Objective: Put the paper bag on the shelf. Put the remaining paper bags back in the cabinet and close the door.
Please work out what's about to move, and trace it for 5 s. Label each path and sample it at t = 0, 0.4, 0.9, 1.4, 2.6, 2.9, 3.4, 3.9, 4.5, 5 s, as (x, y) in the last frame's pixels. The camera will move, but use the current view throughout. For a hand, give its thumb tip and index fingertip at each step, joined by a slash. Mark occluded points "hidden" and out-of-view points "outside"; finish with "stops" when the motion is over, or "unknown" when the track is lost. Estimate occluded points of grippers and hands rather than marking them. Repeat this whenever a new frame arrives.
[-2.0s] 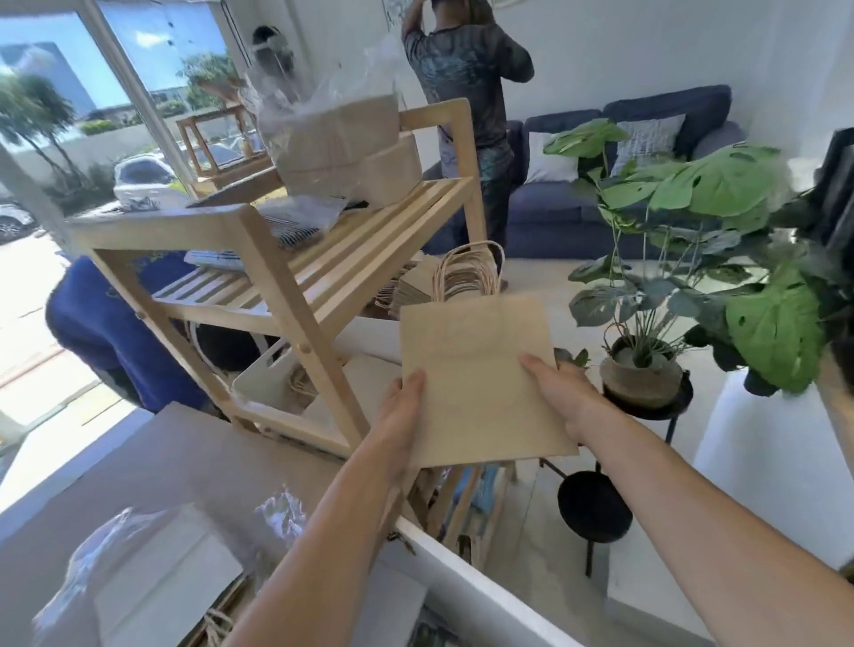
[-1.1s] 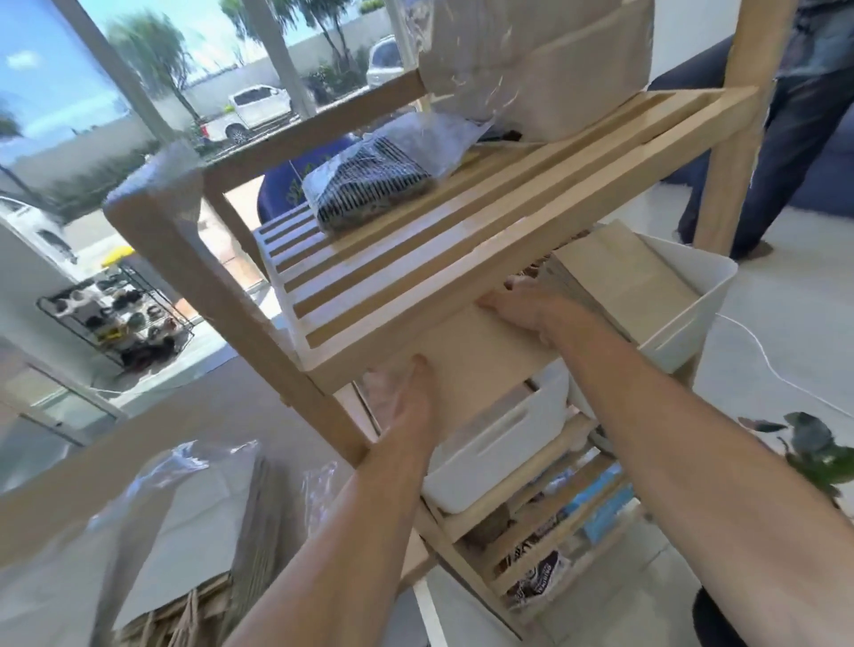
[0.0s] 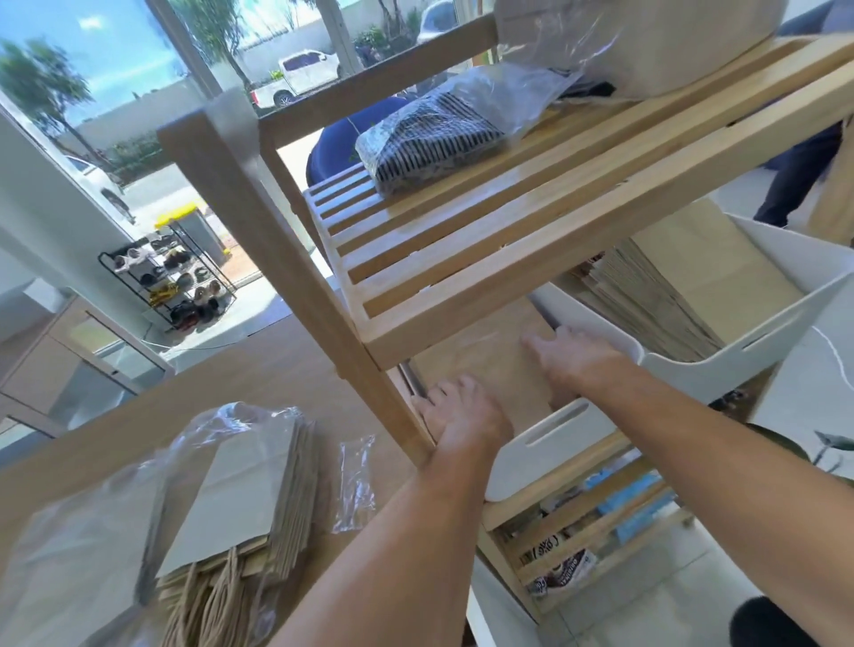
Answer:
stack of brown paper bags: (483, 358) (499, 338) stops
thick plastic pack of small paper bags: (240, 500) (240, 500) (240, 500) (240, 500) outside outside outside (391, 619) (407, 591) (375, 634)
left hand: (489, 421)/(462, 387) (512, 420)/(520, 383) (264, 536)/(273, 530) (40, 493)/(48, 475) outside/(225, 642) outside outside outside/(363, 605) (387, 606)/(368, 572) outside/(338, 619)
right hand: (557, 401)/(528, 345) (561, 341)/(551, 341) (428, 474)/(422, 463) (172, 517)/(264, 446) outside outside outside outside/(429, 587) (412, 605)/(437, 539) outside/(423, 603)

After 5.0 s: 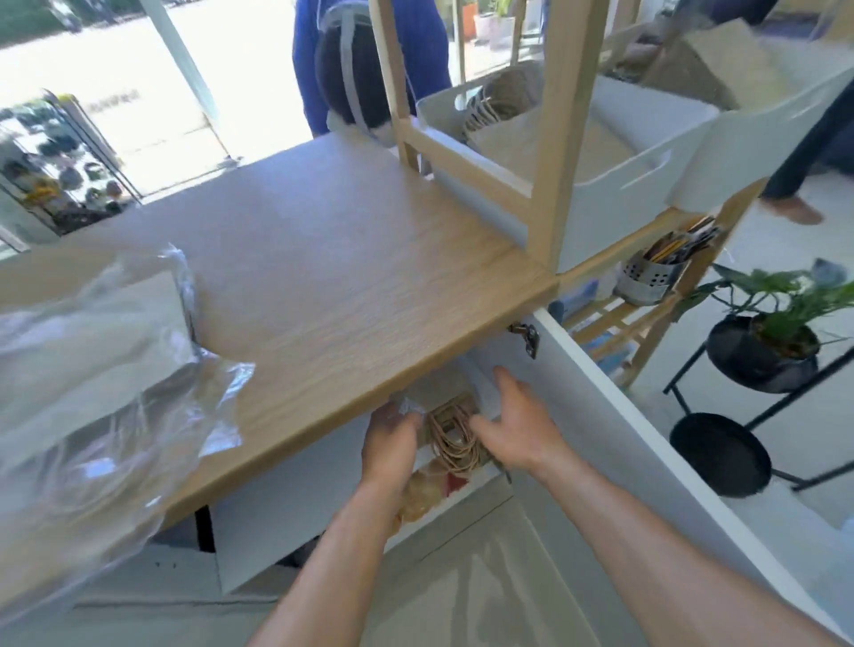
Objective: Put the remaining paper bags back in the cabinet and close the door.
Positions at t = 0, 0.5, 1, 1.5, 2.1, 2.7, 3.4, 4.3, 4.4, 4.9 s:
thick plastic pack of small paper bags: (440, 400) (429, 423) (429, 423) (429, 423) (429, 423) (429, 423) (429, 423) (429, 423) (429, 423) (415, 407)
thin plastic pack of wide paper bags: (91, 394) (91, 394) (91, 394) (74, 412) (192, 435) (539, 600) (334, 573) (333, 500) (332, 497) (315, 489)
left hand: (414, 412)/(395, 400) (256, 411)/(271, 394) outside outside (105, 450)/(77, 434) (443, 585)/(405, 541) (275, 574)/(244, 552) (313, 512)/(286, 492) (308, 514)/(283, 497) (329, 503)/(319, 481)
right hand: (468, 415)/(493, 361) (386, 410)/(413, 352) (74, 318)/(151, 277) (119, 349)/(167, 350) (243, 360)/(276, 350) (661, 569)/(663, 555) (370, 612)/(396, 510) (375, 484)/(365, 443) (367, 484)/(359, 441) (401, 477)/(398, 434)

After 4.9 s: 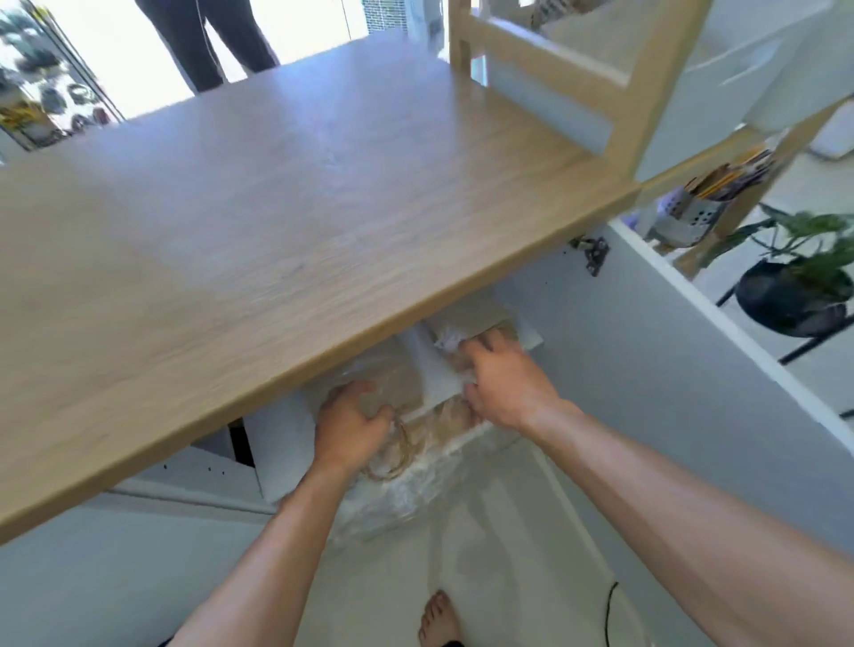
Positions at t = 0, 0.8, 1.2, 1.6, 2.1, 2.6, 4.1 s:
white cabinet door: (707, 407) (707, 407) outside outside outside outside (408, 417)
left hand: (392, 404)/(378, 385) outside outside outside outside/(778, 583) (268, 538)/(258, 444) (64, 472)/(55, 422)
right hand: (468, 379)/(462, 342) outside outside outside outside outside (312, 472)/(248, 412)

